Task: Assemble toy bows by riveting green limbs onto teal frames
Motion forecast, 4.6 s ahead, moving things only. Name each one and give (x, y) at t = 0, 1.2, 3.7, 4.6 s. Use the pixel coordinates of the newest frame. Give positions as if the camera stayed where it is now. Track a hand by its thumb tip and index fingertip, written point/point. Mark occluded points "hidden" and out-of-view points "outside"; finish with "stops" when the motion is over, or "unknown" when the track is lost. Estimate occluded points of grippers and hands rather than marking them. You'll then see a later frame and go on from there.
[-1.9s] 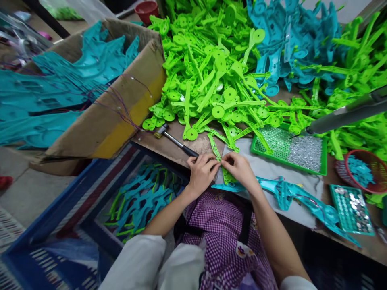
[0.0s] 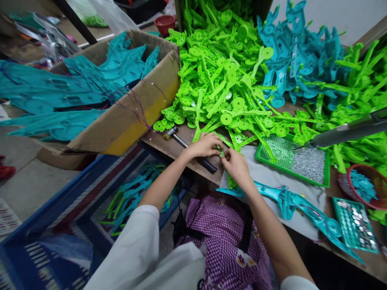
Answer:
teal bow frame: (285, 200) (285, 200) (314, 198) (326, 210)
clear plastic blade insert: hidden hidden (284, 74) (289, 193)
left hand: (220, 154)/(224, 152) (208, 139)/(205, 127) (270, 76)/(269, 76) (245, 182)/(252, 173)
right hand: (223, 157)/(224, 157) (245, 181)/(240, 177) (341, 207)/(335, 201) (290, 182)/(281, 188)

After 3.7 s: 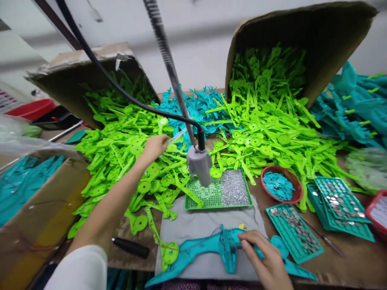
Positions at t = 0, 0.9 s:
teal bow frame: (228, 242) (211, 272)
clear plastic blade insert: (177, 137) (183, 266)
left hand: (166, 143)/(167, 142) (146, 275)/(156, 255)
right hand: (244, 245)/(237, 241) (177, 255)/(182, 260)

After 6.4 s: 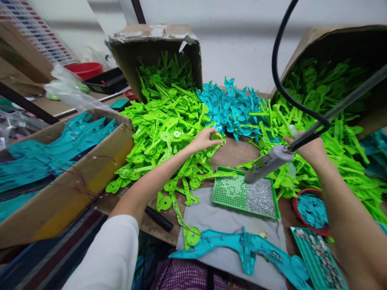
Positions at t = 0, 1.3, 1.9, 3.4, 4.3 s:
green limb base half: (183, 223) (183, 223) (183, 223) (181, 221) (187, 231)
clear plastic blade insert: (294, 131) (279, 265) (179, 252) (166, 241) (176, 223)
left hand: (223, 142)/(220, 136) (143, 153)/(131, 143) (172, 272)/(175, 253) (166, 249)/(172, 235) (181, 228)/(177, 214)
right hand: (289, 130)/(297, 140) (296, 268)/(276, 244) (203, 258)/(199, 236) (183, 232)/(179, 220) (197, 244)/(193, 231)

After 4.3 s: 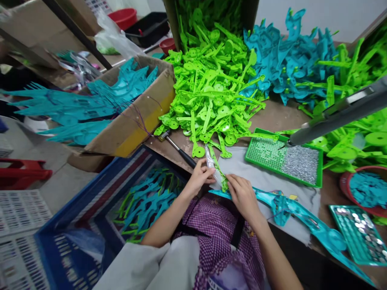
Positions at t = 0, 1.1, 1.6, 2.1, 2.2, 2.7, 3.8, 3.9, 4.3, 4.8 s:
green limb base half: (220, 174) (220, 172) (220, 173) (218, 167) (217, 168) (222, 174) (214, 166) (215, 166) (223, 177) (224, 181)
clear plastic blade insert: (211, 166) (215, 169) (216, 169) (216, 178) (216, 180) (217, 176) (212, 171) (212, 171) (210, 161) (218, 181)
green limb cover half: (194, 135) (194, 135) (194, 135) (194, 135) (194, 135) (194, 135) (187, 139) (187, 139) (212, 178) (231, 182)
left hand: (216, 169)/(210, 161) (220, 171)/(207, 154) (220, 173)/(210, 154) (217, 166)/(214, 153) (217, 163)/(214, 153) (217, 152)/(219, 144) (191, 140)/(195, 137) (192, 141)/(195, 139) (217, 175)/(211, 179) (218, 167)/(222, 163)
right hand: (228, 185)/(225, 176) (229, 183)/(225, 176) (228, 184)/(224, 175) (222, 187)/(218, 174) (222, 186)/(217, 174) (229, 187)/(228, 171) (217, 176)/(213, 171) (217, 178)/(213, 171) (222, 195)/(220, 185) (246, 192)/(243, 189)

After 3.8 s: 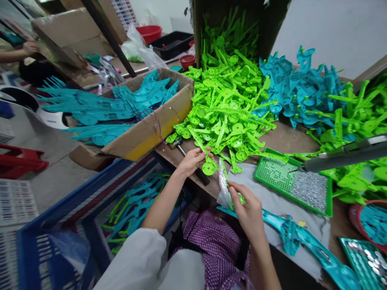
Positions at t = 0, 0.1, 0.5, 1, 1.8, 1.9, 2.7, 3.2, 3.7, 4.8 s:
green limb base half: (229, 182) (229, 183) (235, 195) (234, 198) hidden hidden hidden hidden hidden hidden
clear plastic blade insert: (224, 186) (224, 187) (223, 175) (227, 197) (220, 193) (219, 194) (219, 194) (225, 198) stops
green limb cover half: (203, 151) (204, 151) (224, 194) (243, 201) (225, 192) (225, 193) (224, 191) (225, 193) (226, 192) (231, 190)
gray hanging electric screwdriver: (348, 155) (348, 155) (348, 155) (348, 155) (348, 155) (348, 155) (348, 155) (348, 155) (348, 155) (374, 150)
left hand: (207, 153)/(210, 150) (209, 155)/(210, 151) (230, 191)/(222, 195) (230, 182)/(233, 179) (217, 177)/(221, 169) (218, 178)/(222, 170) (216, 178)/(221, 169) (218, 180)/(221, 172) (218, 178)/(221, 172) (224, 182)/(224, 169)
right hand: (233, 194)/(228, 188) (232, 196)/(228, 188) (234, 214)/(232, 202) (259, 214)/(254, 209) (238, 199)/(233, 197) (237, 198)/(233, 197) (233, 215)/(226, 202) (238, 220)/(230, 204) (236, 215)/(229, 203) (370, 164)/(365, 150)

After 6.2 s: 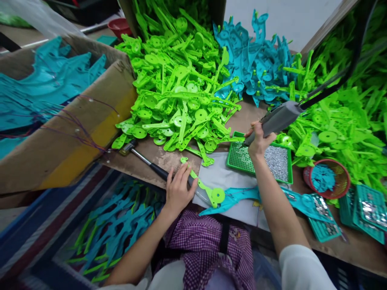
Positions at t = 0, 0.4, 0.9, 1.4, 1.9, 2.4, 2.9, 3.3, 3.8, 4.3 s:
green limb cover half: (204, 186) (205, 186) (204, 186) (203, 189) (204, 190) (203, 188) (204, 187) (204, 187) (203, 187) (194, 180)
gray hanging electric screwdriver: (273, 122) (273, 122) (283, 130) (189, 130) (179, 141) (273, 118) (270, 118) (283, 119) (229, 168) (209, 175)
right hand: (257, 122)/(251, 127) (257, 123)/(250, 127) (248, 134)/(237, 132) (169, 140)/(171, 138) (156, 150)/(168, 152) (258, 116)/(256, 120) (253, 119)/(249, 123) (268, 117)/(262, 121) (199, 180)/(197, 169) (182, 186)/(191, 184)

